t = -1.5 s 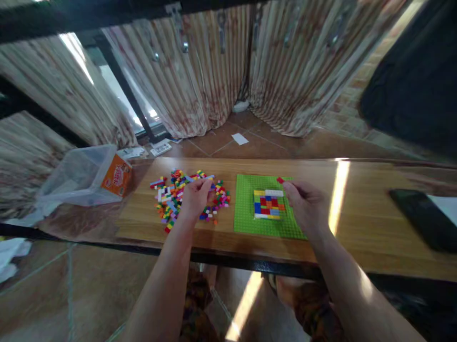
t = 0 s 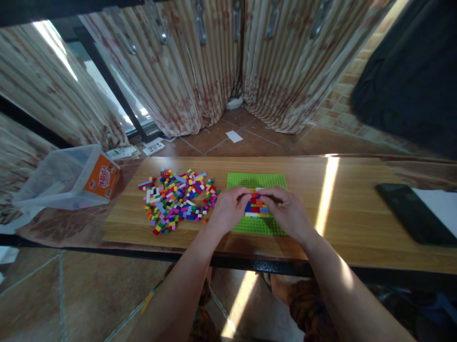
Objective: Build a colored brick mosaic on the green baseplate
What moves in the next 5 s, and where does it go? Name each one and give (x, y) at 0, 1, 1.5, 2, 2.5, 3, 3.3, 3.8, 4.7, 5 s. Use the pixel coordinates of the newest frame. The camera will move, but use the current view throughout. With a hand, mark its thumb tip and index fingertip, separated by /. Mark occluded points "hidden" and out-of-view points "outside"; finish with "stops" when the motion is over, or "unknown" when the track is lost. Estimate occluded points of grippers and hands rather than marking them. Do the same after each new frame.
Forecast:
left hand: (250, 196)/(254, 197) (245, 196)/(249, 197) (254, 197)/(256, 197) (253, 204)/(254, 197) (254, 208)/(259, 200) (255, 207)/(259, 199) (255, 205)/(259, 196) (254, 205)/(258, 195) (191, 184)/(194, 180) (197, 184)/(201, 176)
right hand: (263, 197)/(257, 194) (262, 189)/(257, 187) (259, 192)/(251, 189) (258, 197)/(250, 189) (253, 205)/(249, 190) (253, 206)/(253, 187) (254, 203)/(251, 188) (255, 204)/(251, 189) (262, 195)/(260, 189) (261, 195)/(259, 191)

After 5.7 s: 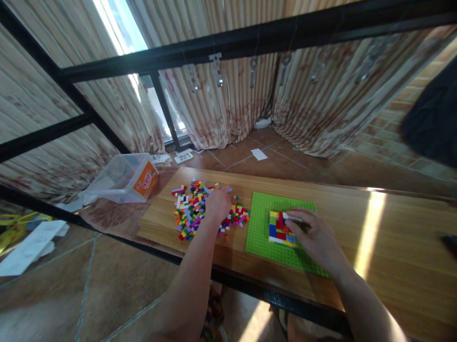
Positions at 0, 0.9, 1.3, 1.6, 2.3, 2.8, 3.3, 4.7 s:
pale blue brick: hidden hidden (263, 206) (269, 209) (273, 212) (272, 213) (273, 213) (272, 218)
left hand: (225, 195)/(231, 189) (238, 191)/(238, 191) (269, 206)/(271, 202) (269, 212)/(273, 208) (279, 216)/(275, 211) (279, 216)/(276, 214) (278, 217)/(277, 211) (224, 212)/(231, 208)

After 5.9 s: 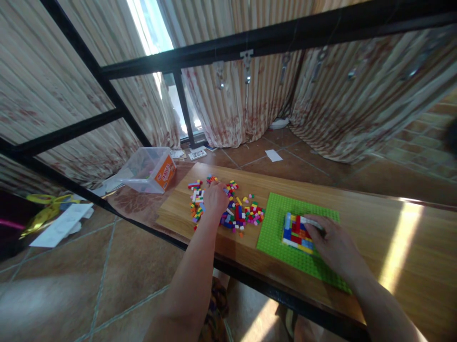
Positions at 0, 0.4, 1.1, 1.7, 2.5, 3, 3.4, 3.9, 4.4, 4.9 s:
long pale blue brick: hidden (245, 191) (266, 200) (293, 222) (310, 222) (313, 225) (310, 225) stops
left hand: (222, 192)/(226, 189) (248, 193)/(250, 193) (269, 202)/(270, 199) (306, 231)/(302, 233) (273, 206)/(275, 210) (237, 196)/(239, 197) (269, 206)/(273, 205) (292, 216)/(292, 212) (301, 218)/(299, 217) (300, 219)/(299, 218)
right hand: (306, 224)/(302, 220) (306, 223)/(302, 220) (307, 223)/(300, 219) (304, 227)/(297, 225) (319, 225)/(314, 223) (324, 228)/(319, 227) (317, 227)/(316, 228) (314, 226)/(313, 226) stops

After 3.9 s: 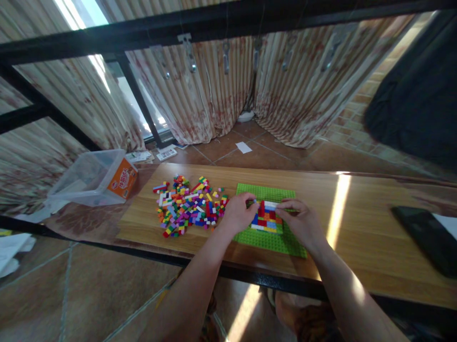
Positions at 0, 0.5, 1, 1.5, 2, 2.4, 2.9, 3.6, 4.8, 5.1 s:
yellow brick: hidden hidden hidden hidden hidden (214, 184) (259, 206) (222, 215) hidden hidden
left hand: (257, 203)/(258, 200) (265, 204)/(264, 203) (265, 205)/(264, 204) (200, 183)/(201, 177) (191, 185)/(190, 180) (220, 185)/(218, 182) (261, 209)/(259, 203) (230, 188)/(229, 186) (252, 205)/(257, 201) (251, 207)/(258, 202)
right hand: (276, 209)/(276, 209) (276, 206)/(278, 206) (276, 207)/(277, 207) (279, 208)/(278, 207) (278, 208)/(277, 207) (277, 204)/(275, 205) (256, 210)/(253, 205) (227, 218)/(220, 215) (261, 206)/(258, 201) (259, 206)/(257, 202)

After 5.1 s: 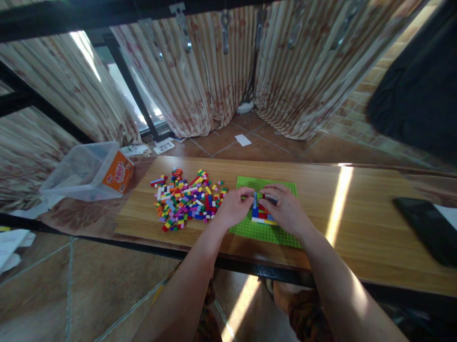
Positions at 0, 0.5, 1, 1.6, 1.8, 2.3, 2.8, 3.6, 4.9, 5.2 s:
small pale blue brick: hidden hidden hidden hidden hidden hidden hidden hidden (256, 197) (270, 190)
left hand: (251, 200)/(258, 195) (254, 196)/(256, 192) (257, 195)/(258, 195) (257, 197)/(258, 195) (260, 198)/(258, 195) (260, 199)/(257, 196) (246, 190)/(244, 187) (182, 175)/(185, 173) (251, 193)/(253, 190) (256, 195)/(256, 192)
right hand: (260, 199)/(257, 195) (262, 195)/(259, 192) (264, 195)/(257, 194) (263, 197)/(258, 195) (263, 195)/(259, 196) (261, 193)/(259, 196) (260, 193)/(259, 196) (259, 192)/(256, 199) (255, 202)/(249, 195) (269, 193)/(264, 189)

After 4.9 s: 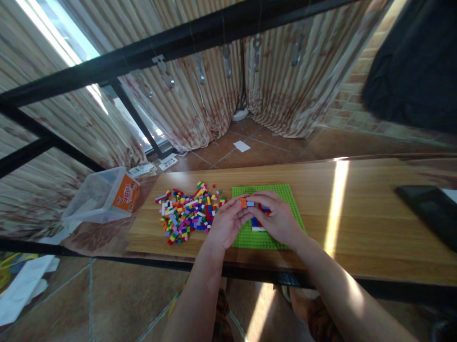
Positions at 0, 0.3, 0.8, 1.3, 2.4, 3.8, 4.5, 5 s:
small orange brick: (243, 203) (247, 201) (254, 209) (263, 215) (257, 213) stops
small pale blue brick: (251, 203) (264, 195) (276, 187) (274, 189) (274, 189) (273, 210) (268, 212) (267, 216)
left hand: (245, 200)/(248, 197) (250, 201)/(251, 198) (257, 212)/(257, 210) (257, 218)/(255, 214) (255, 217)/(261, 213) (251, 216)/(260, 216) (254, 218)/(260, 215) (254, 216)/(260, 211)
right hand: (251, 208)/(245, 202) (263, 197)/(258, 194) (274, 190)/(271, 187) (272, 191)/(269, 188) (273, 193)/(268, 191) (274, 212)/(265, 208) (270, 215)/(261, 210) (267, 216)/(262, 217)

